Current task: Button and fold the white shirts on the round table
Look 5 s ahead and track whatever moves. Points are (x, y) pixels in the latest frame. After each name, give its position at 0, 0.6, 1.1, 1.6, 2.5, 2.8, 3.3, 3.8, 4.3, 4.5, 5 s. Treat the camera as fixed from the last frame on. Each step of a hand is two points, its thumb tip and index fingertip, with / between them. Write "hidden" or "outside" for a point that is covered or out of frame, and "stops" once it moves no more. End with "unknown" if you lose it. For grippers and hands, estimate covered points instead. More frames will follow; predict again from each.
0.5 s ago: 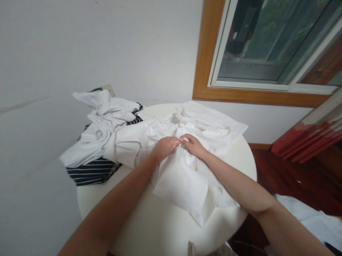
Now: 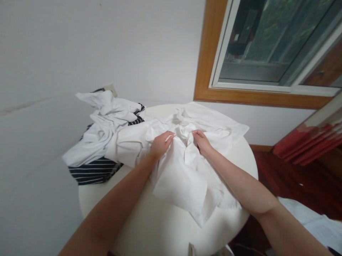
left hand: (174, 136)/(175, 135) (185, 137)/(186, 130) (184, 144)/(188, 143) (185, 144)/(188, 143) (184, 145)/(185, 146) (181, 141)/(183, 140) (183, 142)/(185, 138) (182, 143)/(183, 141) (181, 144)/(182, 143) (182, 145)/(182, 145) (184, 142)/(183, 142)
right hand: (192, 132)/(192, 135) (198, 127)/(198, 130) (203, 127)/(203, 131) (201, 128)/(201, 132) (198, 129)/(198, 133) (199, 128)/(199, 132) (206, 124)/(204, 128) (200, 127)/(200, 131) (183, 144)/(182, 140) (182, 145)/(182, 144) (184, 138)/(184, 141)

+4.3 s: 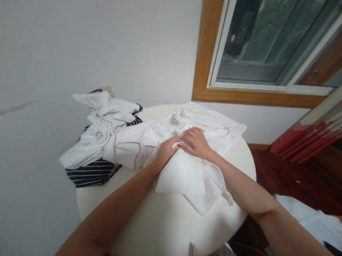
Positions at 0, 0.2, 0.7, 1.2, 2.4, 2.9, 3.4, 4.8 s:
white button-up shirt: (179, 158) (179, 158) (179, 158) (178, 157) (182, 160) (185, 178) (131, 95) (104, 134)
left hand: (180, 144)/(181, 143) (180, 146)/(181, 145) (182, 143)/(182, 143) (170, 135)/(170, 134) (168, 134)/(166, 132) (173, 140)/(174, 132) (119, 61)/(98, 25) (136, 117)/(135, 109)
right hand: (182, 144)/(181, 141) (181, 145)/(181, 144) (183, 138)/(183, 141) (187, 133)/(188, 138) (192, 137)/(190, 133) (181, 149)/(172, 140) (197, 130)/(194, 125) (202, 129)/(203, 124)

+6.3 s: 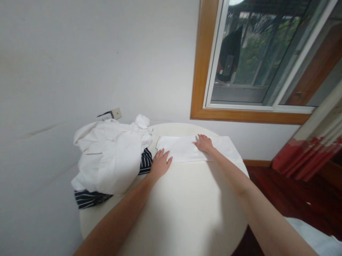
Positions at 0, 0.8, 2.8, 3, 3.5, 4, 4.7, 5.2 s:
white button-up shirt: (198, 149) (196, 151) (193, 184) (196, 186) (195, 194) (195, 192) (195, 194) (198, 206)
left hand: (171, 158)/(169, 152) (173, 153)/(172, 142) (185, 172)/(184, 171) (186, 168)/(183, 173) (185, 149)/(188, 147) (185, 152)/(182, 155) (189, 157)/(190, 150) (191, 182)/(190, 171)
right hand: (194, 142)/(199, 135) (199, 167)/(194, 164) unknown

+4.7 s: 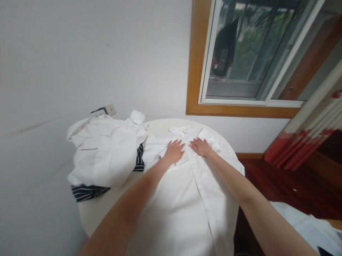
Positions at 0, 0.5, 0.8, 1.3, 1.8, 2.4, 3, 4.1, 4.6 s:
white button-up shirt: (190, 185) (192, 194) (189, 193) (189, 186) (188, 187) (188, 186) (188, 187) stops
left hand: (183, 151)/(185, 145) (185, 174)/(185, 164) (185, 146)/(183, 148) (178, 145)/(183, 141) (180, 143)/(183, 142) (181, 145)/(181, 144) (183, 144)/(182, 144) (185, 152)/(187, 152) (186, 153)/(186, 155)
right hand: (191, 145)/(190, 142) (195, 155)/(194, 153) (188, 142)/(185, 138) (187, 143)/(184, 141) (186, 142)/(184, 141) (184, 144)/(182, 143) (185, 144)/(182, 144) (193, 136)/(192, 135) (191, 137)/(190, 136)

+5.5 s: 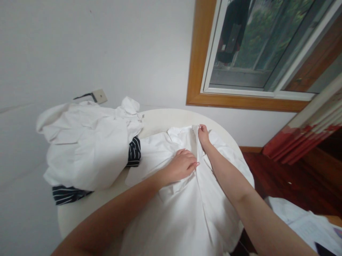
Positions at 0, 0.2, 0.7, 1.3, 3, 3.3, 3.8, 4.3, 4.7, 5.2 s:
white button-up shirt: (190, 188) (192, 184) (188, 180) (188, 180) (184, 177) stops
left hand: (198, 164)/(196, 168) (194, 159)/(194, 165) (189, 158)/(189, 158) (190, 157)/(188, 159) (171, 128)/(169, 136) (177, 136)/(178, 134) (180, 149)/(182, 151) (181, 151)/(184, 150) (182, 152)/(184, 150) (177, 151)/(180, 149)
right hand: (199, 127)/(198, 126) (199, 124)/(199, 123) (193, 122)/(192, 120) (192, 121)/(191, 120) (183, 143)/(185, 149) (185, 141)/(189, 147) (184, 143)/(188, 147) (186, 143)/(188, 147) (185, 144)/(187, 148) (199, 133)/(202, 140)

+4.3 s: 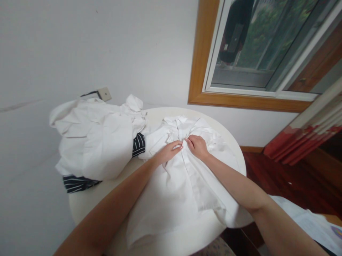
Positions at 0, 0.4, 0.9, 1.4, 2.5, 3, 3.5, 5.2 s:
white button-up shirt: (184, 173) (185, 172) (185, 171) (186, 173) (189, 173) (189, 173) (189, 172) (191, 176)
left hand: (182, 147)/(185, 147) (183, 148)/(185, 147) (178, 147)/(181, 146) (189, 155)/(193, 156) (190, 157)/(190, 158) (191, 158)/(189, 158) (190, 157)/(190, 158) (185, 134)/(179, 125)
right hand: (187, 139)/(188, 144) (186, 140)/(188, 145) (200, 130)/(203, 137) (202, 128)/(204, 136) (201, 129)/(204, 136) (203, 128)/(205, 136) (205, 128)/(206, 135) (184, 142)/(177, 128)

